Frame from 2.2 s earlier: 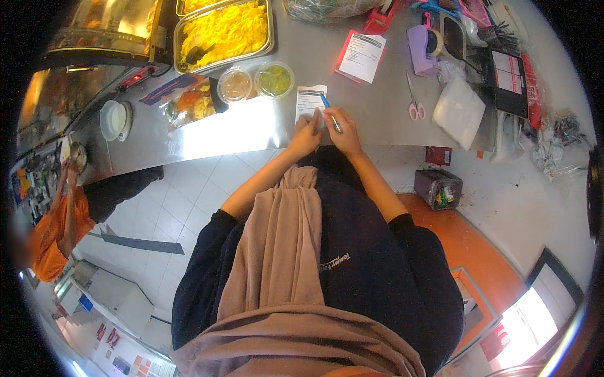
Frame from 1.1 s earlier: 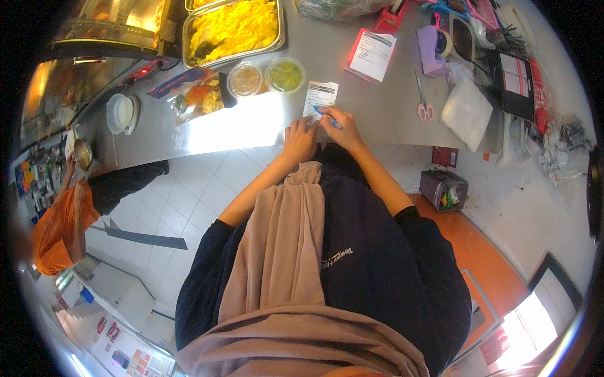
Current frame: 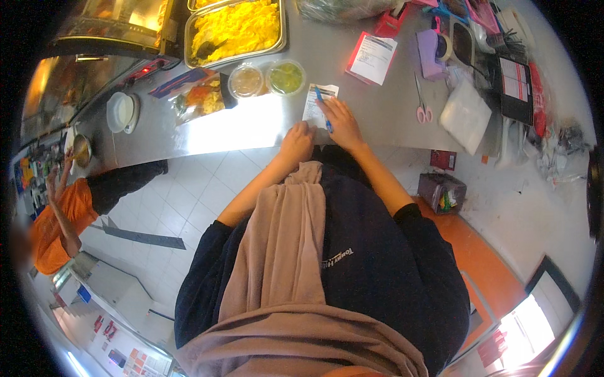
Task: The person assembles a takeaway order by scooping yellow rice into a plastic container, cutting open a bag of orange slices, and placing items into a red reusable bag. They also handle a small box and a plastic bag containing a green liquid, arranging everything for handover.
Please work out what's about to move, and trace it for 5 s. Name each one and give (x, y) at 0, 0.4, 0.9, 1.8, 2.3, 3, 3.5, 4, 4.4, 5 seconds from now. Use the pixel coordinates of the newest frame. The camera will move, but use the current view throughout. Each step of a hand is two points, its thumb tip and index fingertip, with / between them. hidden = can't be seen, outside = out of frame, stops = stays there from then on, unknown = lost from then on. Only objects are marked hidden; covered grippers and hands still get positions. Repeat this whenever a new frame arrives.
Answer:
blue pen: (323, 109) (344, 99) stops
white order slip: (318, 104) (333, 94) (333, 94) (333, 94) (333, 94) (333, 94) (333, 94) (333, 94) (333, 94) hidden
blue and orange takeaway box: (196, 94) (196, 94) (198, 97) (197, 130) (203, 124) (209, 121) (197, 132) (205, 141) (266, 113) (342, 96)
left hand: (308, 140)/(313, 130) (213, 101)/(211, 108) (194, 79)/(175, 94) (183, 139)/(179, 132) (186, 118)/(182, 111) (193, 103)/(191, 106) (208, 132)/(186, 136) (197, 136)/(203, 129) (243, 112)/(253, 107) (317, 89)/(322, 86)
right hand: (329, 120)/(319, 102) (308, 110)/(292, 96) (265, 100)/(245, 79) (218, 108)/(229, 106) (212, 92)/(222, 114) (232, 104)/(239, 96) (226, 135)/(227, 133) (443, 74)/(450, 79) (443, 71)/(440, 69) (371, 95)/(366, 100)

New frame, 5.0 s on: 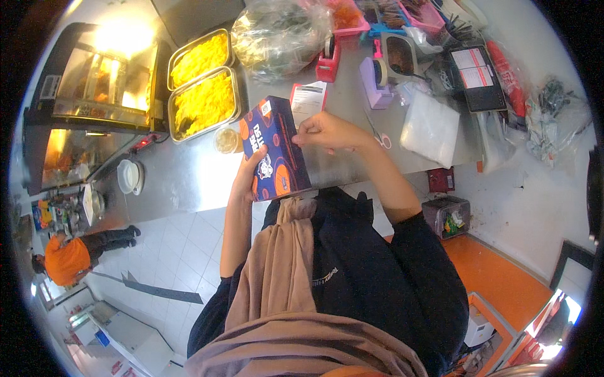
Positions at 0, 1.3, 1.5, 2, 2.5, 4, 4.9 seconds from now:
white order slip: hidden (271, 174) (279, 183) (291, 181) (300, 173) (212, 168) (438, 175)
blue and orange takeaway box: (275, 149) (258, 191) (268, 190) (284, 185) (294, 178) (221, 174) (440, 179)
left hand: (259, 147)/(268, 143) (268, 185)/(257, 177) (272, 187)/(255, 181) (283, 183)/(268, 176) (297, 173)/(279, 164) (215, 177)/(216, 177) (455, 140)/(453, 137)
right hand: (296, 142)/(300, 146) (280, 202)/(275, 200) (324, 132)/(327, 129) (396, 97)/(393, 97) (306, 157)/(304, 147) (502, 157)/(502, 157) (498, 155)/(495, 157)

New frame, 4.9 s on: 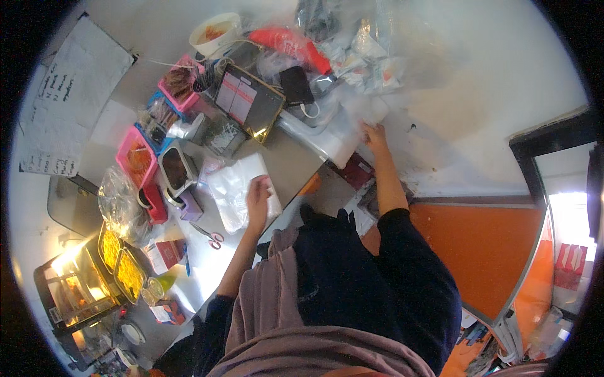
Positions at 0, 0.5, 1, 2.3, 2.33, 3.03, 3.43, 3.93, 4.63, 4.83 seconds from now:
clear plastic bag: hidden hidden hidden (323, 140) (327, 140) (427, 188) (441, 213) (388, 177) (280, 144) (266, 148)
pack of clear plastic bags: (351, 113) (353, 128) (368, 134) (267, 140) (263, 141) (290, 70) (297, 58) (294, 76) stops
left hand: (265, 185)/(266, 181) (339, 126)/(352, 133) (359, 138)/(354, 128) (267, 138)/(275, 130) (263, 139)/(271, 131) (308, 93)/(311, 76) (311, 71)/(308, 61) (357, 205)/(364, 193) (288, 172)/(289, 169) (272, 179)/(277, 169)
right hand: (358, 121)/(363, 122) (353, 143)/(357, 133) (367, 156)/(377, 146) (366, 125)/(365, 125) (379, 123)/(377, 122) (485, 188)/(479, 184) (473, 207)/(470, 205) (418, 147)/(411, 147) (288, 183)/(292, 164) (288, 176)/(286, 162)

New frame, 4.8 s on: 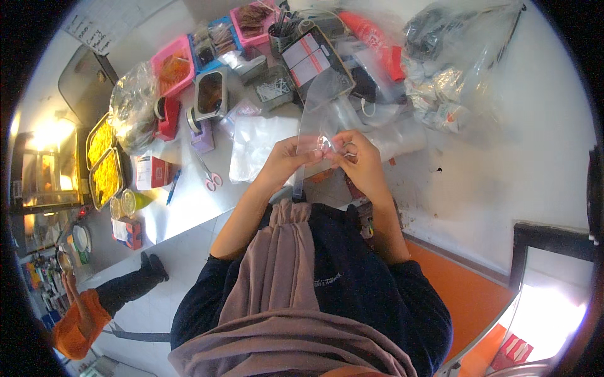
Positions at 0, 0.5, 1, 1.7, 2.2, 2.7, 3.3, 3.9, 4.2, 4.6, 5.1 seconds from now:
clear plastic bag: (326, 118) (313, 157) (309, 164) (307, 158) (320, 155) (319, 164) (320, 181) (317, 173) (304, 132) (304, 127) (258, 128)
left hand: (317, 148)/(323, 142) (310, 151)/(314, 140) (302, 152)/(302, 159) (295, 158)/(287, 162) (306, 159)/(295, 153) (311, 154)/(306, 144) (317, 168)/(319, 161) (294, 158)/(298, 157) (274, 130)/(268, 131) (265, 128)/(261, 125) (233, 126)/(232, 136)
right hand: (331, 154)/(335, 140) (320, 148)/(325, 138) (317, 154)/(321, 153) (342, 136)/(344, 133) (331, 149)/(341, 148) (327, 158)/(331, 154) (329, 165)/(335, 157) (325, 143)/(334, 141) (329, 124)/(342, 121) (336, 121)/(348, 119) (293, 115)/(307, 117)

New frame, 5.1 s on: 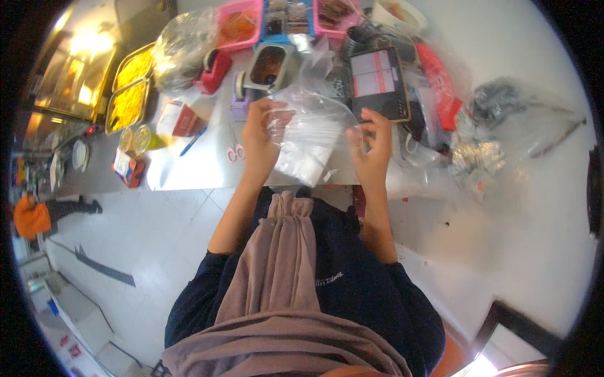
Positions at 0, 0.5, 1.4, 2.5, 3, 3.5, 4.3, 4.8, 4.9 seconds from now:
cup of green drink: (147, 140) (147, 140) (147, 140) (155, 157) (165, 171) (152, 175) (141, 176) stops
cup of amber drink: (128, 140) (128, 140) (128, 140) (128, 140) (128, 140) (128, 140) (145, 133) (141, 162) (142, 169)
clear plastic bag: (314, 123) (244, 125) (148, 154) (160, 156) (178, 173) (167, 176) (170, 174) stops
left hand: (291, 110)/(285, 120) (222, 129)/(215, 129) (136, 152)/(128, 145) (169, 170)/(165, 154) (169, 169)/(175, 161) (160, 177)/(178, 167) (166, 182)/(169, 184) (164, 181)/(170, 184) (161, 179)/(168, 183)
right hand: (351, 125)/(363, 133) (263, 116)/(271, 112) (163, 136)/(155, 126) (173, 170)/(171, 140) (188, 189)/(176, 164) (162, 185)/(154, 165) (145, 121)/(143, 128) (153, 171)/(147, 142) (157, 178)/(143, 156)

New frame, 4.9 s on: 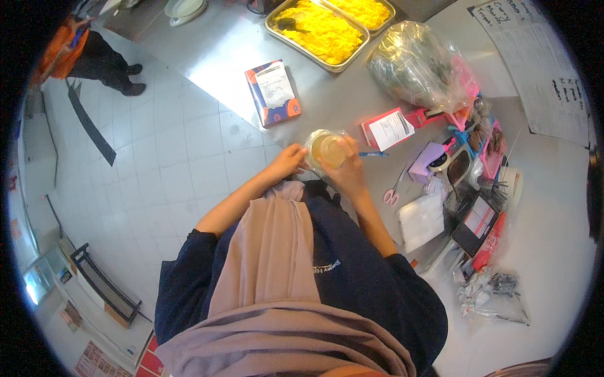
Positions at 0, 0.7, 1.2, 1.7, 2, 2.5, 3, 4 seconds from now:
cup of amber drink: (332, 151) (337, 163) (332, 158) (338, 173) (339, 168) (335, 169) (330, 161) (327, 154)
clear plastic bag: (322, 151) (342, 164) (341, 161) (357, 176) (352, 168) (343, 172) (339, 163) (332, 153)
left hand: (306, 149)/(305, 156) (350, 146)/(352, 146) (334, 142)/(340, 129) (332, 136)/(339, 115) (338, 134)/(342, 116) (317, 123)/(321, 96) (288, 112)/(296, 111) (301, 137)/(308, 131)
right hand: (321, 160)/(341, 137) (332, 166)/(345, 143) (354, 173)/(355, 168) (369, 151)/(366, 141) (355, 126)/(351, 114) (328, 149)/(328, 139) (329, 172)/(332, 167) (308, 167)/(336, 142)

